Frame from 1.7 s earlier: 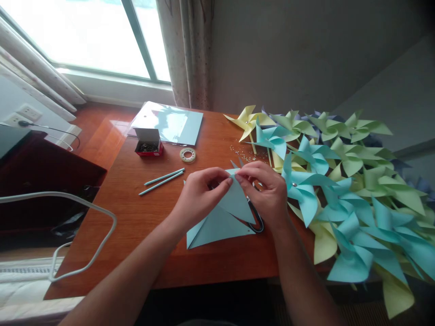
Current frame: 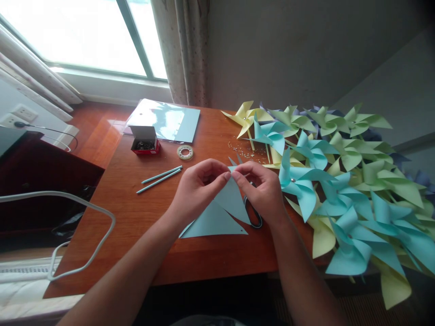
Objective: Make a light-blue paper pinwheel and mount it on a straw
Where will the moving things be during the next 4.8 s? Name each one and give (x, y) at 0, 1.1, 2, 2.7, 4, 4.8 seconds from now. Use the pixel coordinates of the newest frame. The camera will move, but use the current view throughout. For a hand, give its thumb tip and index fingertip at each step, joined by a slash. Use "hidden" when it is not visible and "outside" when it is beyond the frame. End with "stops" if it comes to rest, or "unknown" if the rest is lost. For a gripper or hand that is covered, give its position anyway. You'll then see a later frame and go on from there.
left hand: (237, 177)/(231, 177) (234, 178)/(229, 177) (228, 177)/(228, 179) (230, 176)/(228, 177) (228, 173)/(227, 177) (234, 176)/(230, 176)

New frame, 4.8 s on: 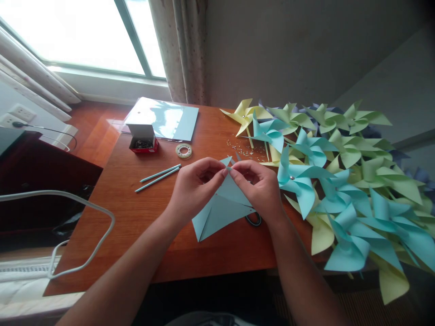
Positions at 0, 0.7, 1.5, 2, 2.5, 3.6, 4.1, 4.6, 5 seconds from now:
light-blue paper square with diagonal cuts: (217, 197) (214, 199) (215, 200) (216, 205) (215, 205) (217, 209) (217, 214) (217, 215) (216, 210)
scissors with black and white handles: (244, 179) (244, 179) (244, 179) (244, 179) (244, 179) (263, 185) (252, 193) (252, 194) (257, 184)
left hand: (232, 174)/(228, 174) (225, 172)/(221, 173) (226, 169)/(224, 174) (232, 174)/(230, 181) (231, 175)/(228, 181) (232, 176)/(229, 183) (234, 184)/(238, 188) (232, 185)/(239, 189) (236, 180)/(233, 185)
right hand: (230, 173)/(230, 174) (229, 175)/(224, 175) (235, 171)/(223, 172) (231, 171)/(232, 174) (245, 171)/(240, 171) (254, 213)/(257, 187) (253, 214)/(257, 190) (256, 213)/(257, 191) (251, 210)/(255, 190)

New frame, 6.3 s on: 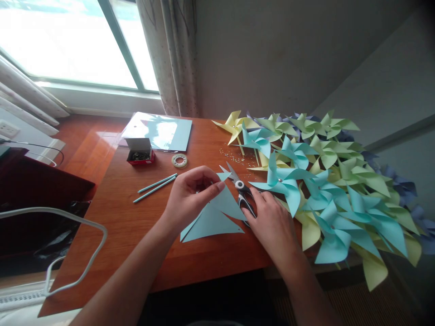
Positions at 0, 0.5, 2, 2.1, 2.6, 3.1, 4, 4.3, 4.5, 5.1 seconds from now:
light-blue paper square with diagonal cuts: (211, 206) (211, 205) (212, 210) (214, 203) (224, 194) (219, 199) (203, 193) (204, 200) (204, 213) (208, 216)
left hand: (228, 184)/(219, 188) (230, 184)/(222, 185) (228, 182)/(224, 187) (221, 174)/(218, 178) (213, 171)/(211, 166) (211, 168)/(206, 165) (197, 162)/(193, 162) (206, 168)/(203, 170) (220, 182)/(219, 185) (227, 188)/(227, 192)
right hand: (247, 206)/(250, 189) (253, 196)/(248, 186) (235, 187)/(237, 189) (242, 183)/(243, 184) (262, 183)/(256, 181) (255, 184)/(252, 183) (240, 187)/(238, 190) (249, 175)/(245, 183) (244, 176)/(242, 179) (231, 186)/(229, 187)

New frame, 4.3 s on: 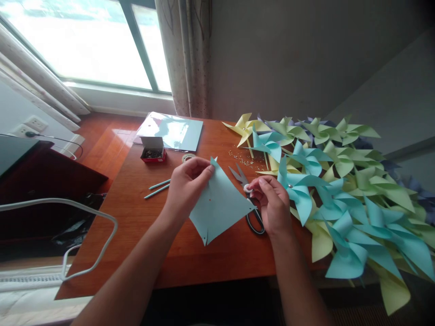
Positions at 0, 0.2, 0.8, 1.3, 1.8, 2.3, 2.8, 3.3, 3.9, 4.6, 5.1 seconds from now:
light-blue paper square with diagonal cuts: (213, 200) (213, 213) (216, 216) (216, 215) stops
left hand: (217, 168)/(213, 171) (230, 183)/(228, 186) (236, 190)/(236, 194) (238, 184)/(235, 193) (239, 188)/(237, 196) (240, 188)/(237, 190) (239, 188)/(237, 190) stops
right hand: (259, 179)/(255, 185) (254, 179)/(252, 181) (241, 188)/(238, 189) (241, 190)/(235, 189) (240, 188)/(238, 189) (240, 188)/(239, 190) (241, 187)/(239, 190) (240, 188)/(238, 190) (241, 188)/(238, 191) stops

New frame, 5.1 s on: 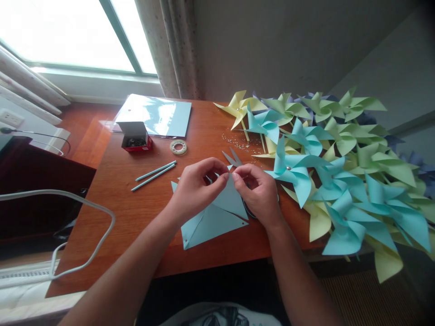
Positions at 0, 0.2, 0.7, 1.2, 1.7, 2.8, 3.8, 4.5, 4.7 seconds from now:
scissors with black and white handles: (241, 174) (241, 174) (241, 174) (241, 174) (241, 174) (241, 174) (245, 174) (253, 170) (265, 181)
right hand: (234, 176)/(233, 180) (234, 175)/(233, 180) (232, 176)/(228, 178) (233, 175)/(231, 173) (233, 177)/(228, 173) (237, 174)/(229, 172) (257, 184)/(256, 177) (259, 205)/(261, 180) (254, 210)/(258, 178)

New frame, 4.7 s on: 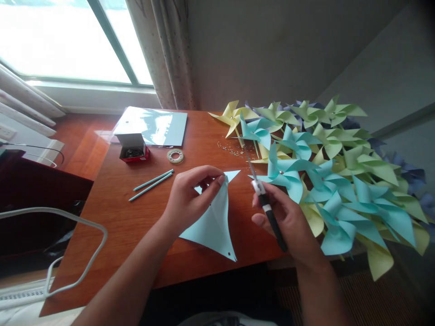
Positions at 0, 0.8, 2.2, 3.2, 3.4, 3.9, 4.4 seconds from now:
scissors with black and white handles: (258, 187) (243, 190) (248, 179) (237, 182) (240, 182) stops
right hand: (249, 214)/(252, 183) (244, 213)/(247, 183) (243, 202)/(244, 184) (246, 201)/(249, 185) stops

